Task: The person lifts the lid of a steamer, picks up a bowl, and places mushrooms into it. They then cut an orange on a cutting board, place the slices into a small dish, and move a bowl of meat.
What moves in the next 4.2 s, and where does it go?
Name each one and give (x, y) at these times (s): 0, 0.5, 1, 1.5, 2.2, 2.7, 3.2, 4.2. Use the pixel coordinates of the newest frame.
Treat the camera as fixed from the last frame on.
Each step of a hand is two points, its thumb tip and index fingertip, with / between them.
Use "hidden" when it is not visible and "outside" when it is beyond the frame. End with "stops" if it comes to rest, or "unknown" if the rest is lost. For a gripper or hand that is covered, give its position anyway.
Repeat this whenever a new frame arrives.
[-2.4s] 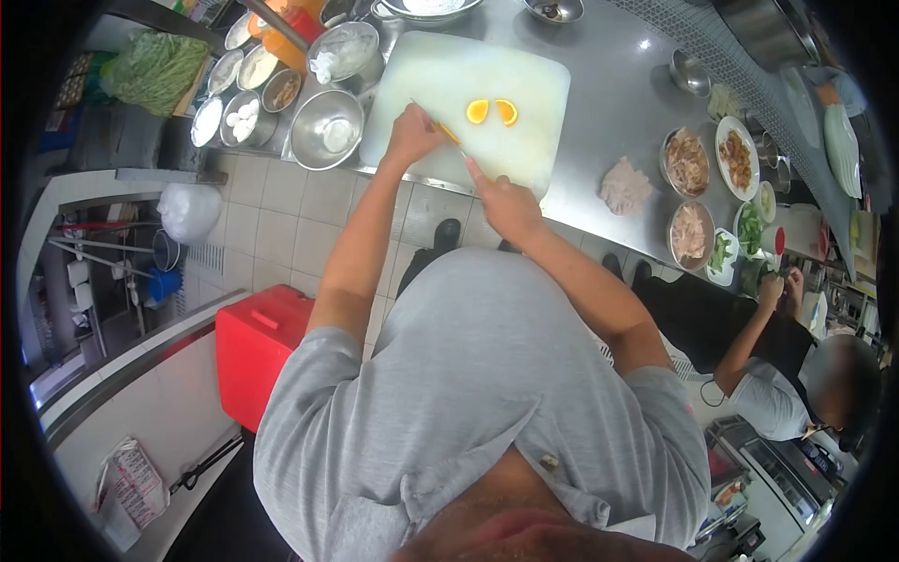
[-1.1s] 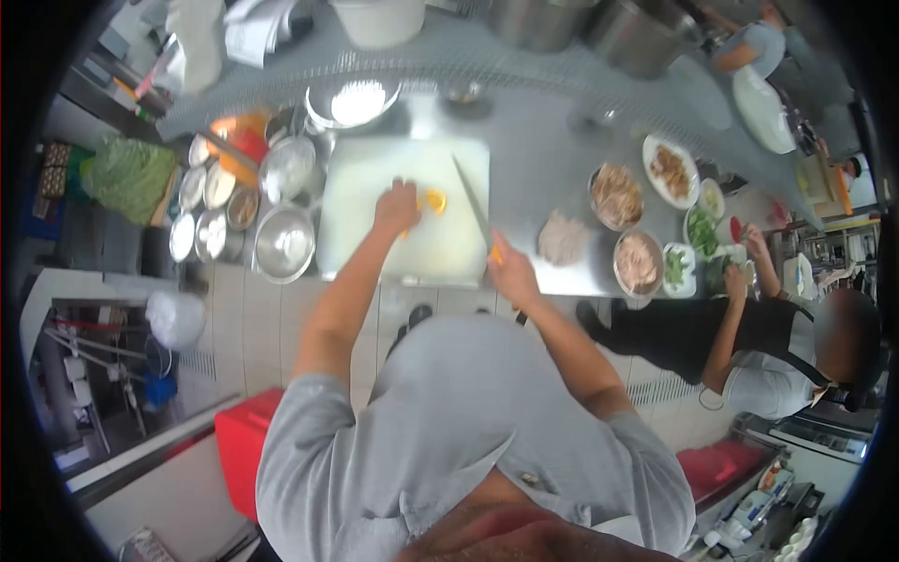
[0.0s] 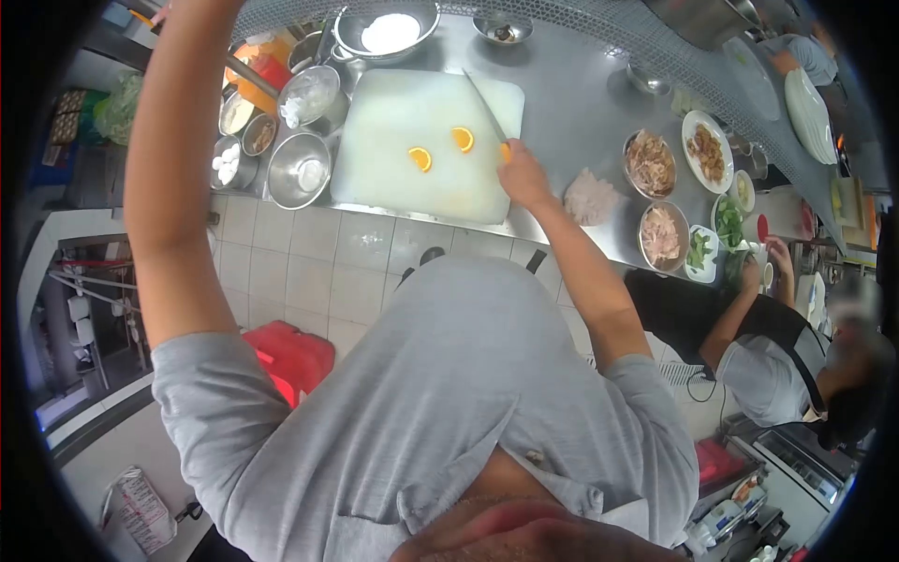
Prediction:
orange-handled kitchen knife: hidden (518, 196) (514, 216) (526, 201) (508, 187) (498, 184) (500, 174) (416, 146)
half-moon orange slice: (420, 159) (425, 161) (446, 132) (469, 144) (465, 146) (465, 149) (463, 146) (436, 105)
half-moon orange slice: (462, 138) (462, 138) (462, 138) (475, 151) (474, 149) (475, 146) (472, 147) (445, 111)

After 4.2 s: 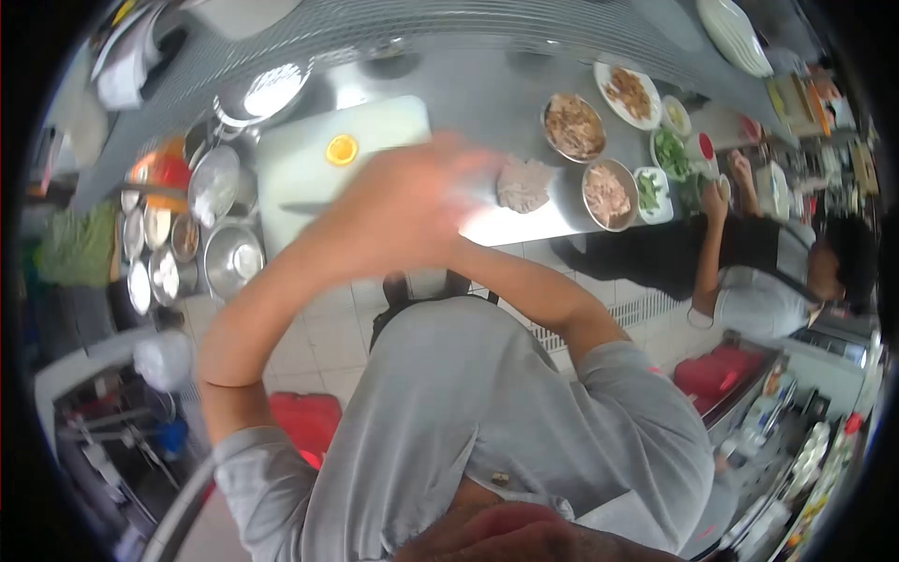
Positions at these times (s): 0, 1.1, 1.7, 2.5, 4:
pinkish wiping cloth: (524, 184) (503, 206) (521, 147) stops
left hand: (457, 204)/(476, 164) (508, 207)/(503, 201) (476, 261)/(474, 232) (503, 269)/(503, 250) (417, 229)/(414, 206)
right hand: (397, 234)/(374, 209) (528, 221)/(535, 212) (772, 62)/(773, 58) (760, 62)/(760, 51) (280, 311)/(292, 280)

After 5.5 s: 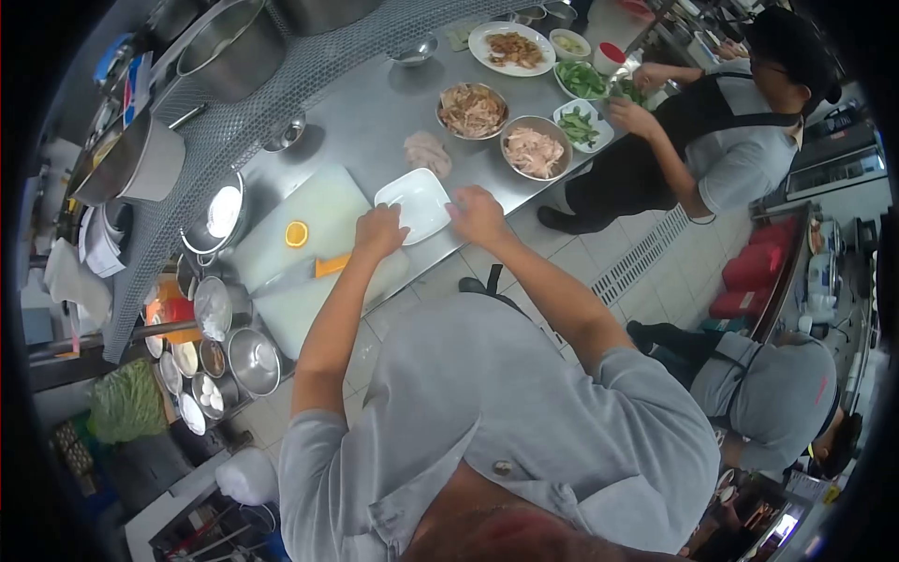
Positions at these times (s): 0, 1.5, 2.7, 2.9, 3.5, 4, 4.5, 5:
steel bowl of browned meat: (472, 111) (474, 109) (602, 272) (653, 296) (679, 288) (531, 154) (470, 91) (473, 88)
left hand: (405, 230)/(395, 212) (445, 123)/(443, 128) (571, 250)/(567, 246) (631, 275)/(629, 270) (657, 271)/(658, 266) (491, 157)/(494, 152) (448, 100)/(447, 104) (584, 222)/(575, 223)
right hand: (448, 207)/(454, 196) (568, 265)/(571, 262) (625, 317)/(615, 319) (668, 331)/(660, 334) (693, 324)/(688, 323) (614, 364)/(613, 367) (613, 359)/(607, 363) (636, 307)/(625, 306)

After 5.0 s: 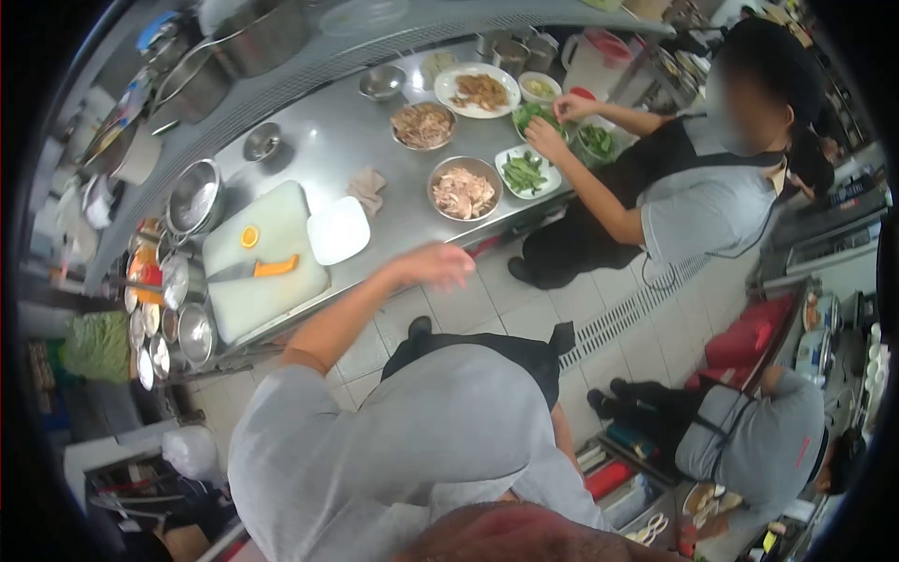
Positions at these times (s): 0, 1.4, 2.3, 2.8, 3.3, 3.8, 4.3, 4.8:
white paper order slip: hidden hidden hidden hidden hidden (54, 170) (178, 310) (161, 314)
left hand: (470, 265)/(471, 266) (326, 438)/(323, 433) (256, 406)/(254, 397) (223, 369)/(224, 358) (74, 262)/(81, 231) (56, 166)/(62, 157) (182, 312)/(184, 298) (153, 314)/(157, 306)
right hand: (556, 369)/(545, 365) (465, 406)/(469, 410) (438, 379)/(449, 382) (430, 374)/(436, 375) (427, 392)/(432, 390) (421, 381)/(428, 380) (438, 390)/(446, 387) (428, 388)/(437, 386)

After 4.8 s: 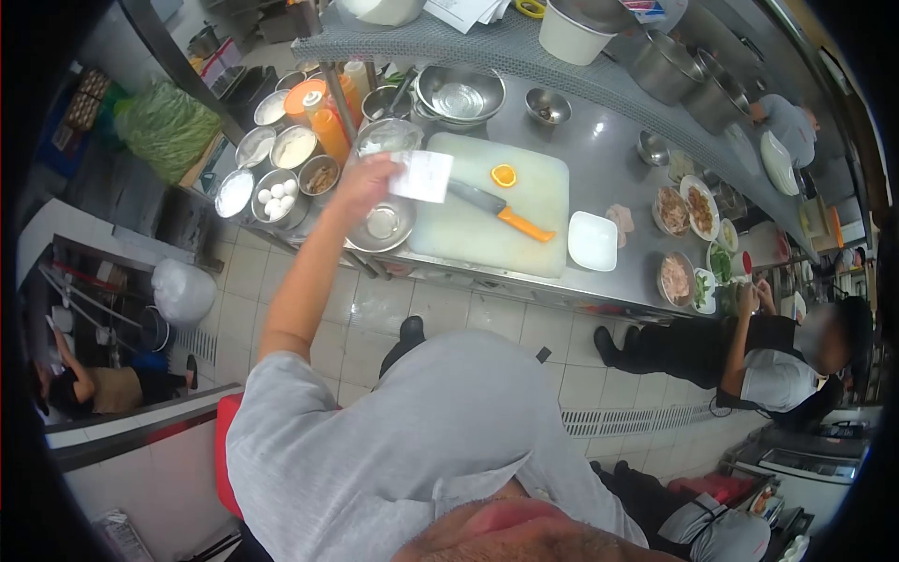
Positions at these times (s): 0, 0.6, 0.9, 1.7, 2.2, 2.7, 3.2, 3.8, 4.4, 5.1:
white square dish: (593, 240) (593, 240) (593, 240) (593, 240) (593, 240) (593, 240) (593, 240) (593, 240) (595, 199) (594, 192)
white paper order slip: (421, 176) (379, 154) (382, 154) (387, 134) stops
left hand: (396, 162)/(406, 159) (396, 133)/(391, 132) (410, 129)/(403, 135) (643, 466)/(708, 452) (588, 360)/(612, 335) (587, 357)/(589, 338) (597, 362)/(592, 353) (505, 321)/(502, 311) (450, 284)/(450, 273) (505, 287)/(501, 276)
right hand: (530, 397)/(535, 399) (526, 407)/(531, 412) (519, 415)/(522, 424) (536, 375)/(537, 381) (539, 399)/(537, 403) (557, 401)/(551, 400) (621, 368)/(612, 356) (598, 304)/(609, 290) (591, 228)/(598, 228) (789, 185)/(796, 178)

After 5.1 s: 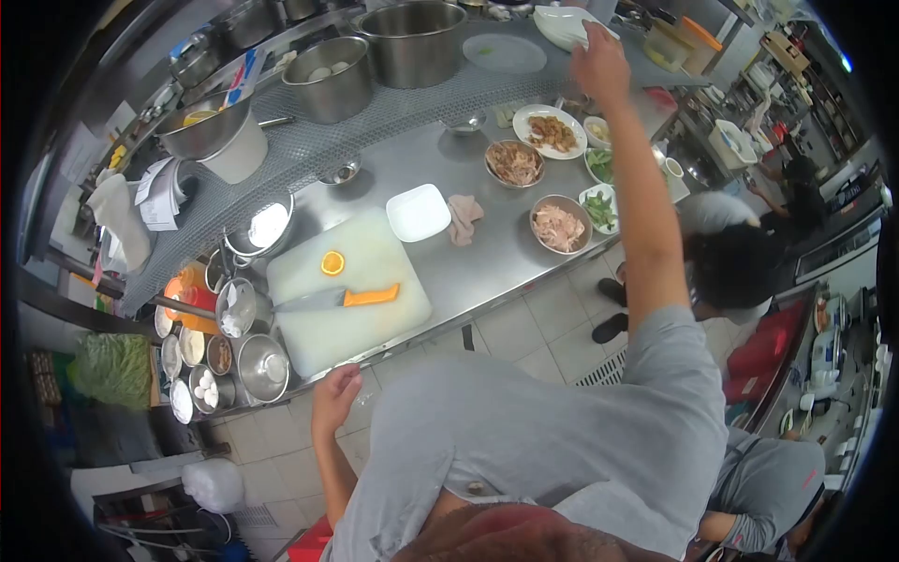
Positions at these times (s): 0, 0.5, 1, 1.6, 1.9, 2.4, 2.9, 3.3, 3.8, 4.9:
white square dish: (573, 24) (563, 21) (595, 28) (468, 265) (453, 268) (449, 267) (449, 267) (449, 267) (449, 267) hidden
left hand: (359, 381)/(355, 370) (360, 392)/(355, 380) (360, 385)/(357, 374) (359, 370)/(358, 359) (372, 366)/(374, 355) (405, 370)/(412, 357) (505, 426)/(515, 411) (604, 470)/(612, 456) (671, 429)/(672, 413) (785, 295)/(781, 291)
right hand: (580, 43)/(583, 28) (581, 36)/(577, 27) (598, 41)/(610, 34) (471, 304)/(471, 298) (447, 313)/(447, 307) (504, 391)/(514, 382) (507, 495)/(511, 503) (573, 476)/(576, 477) (611, 460)/(614, 458) (721, 387)/(718, 393)

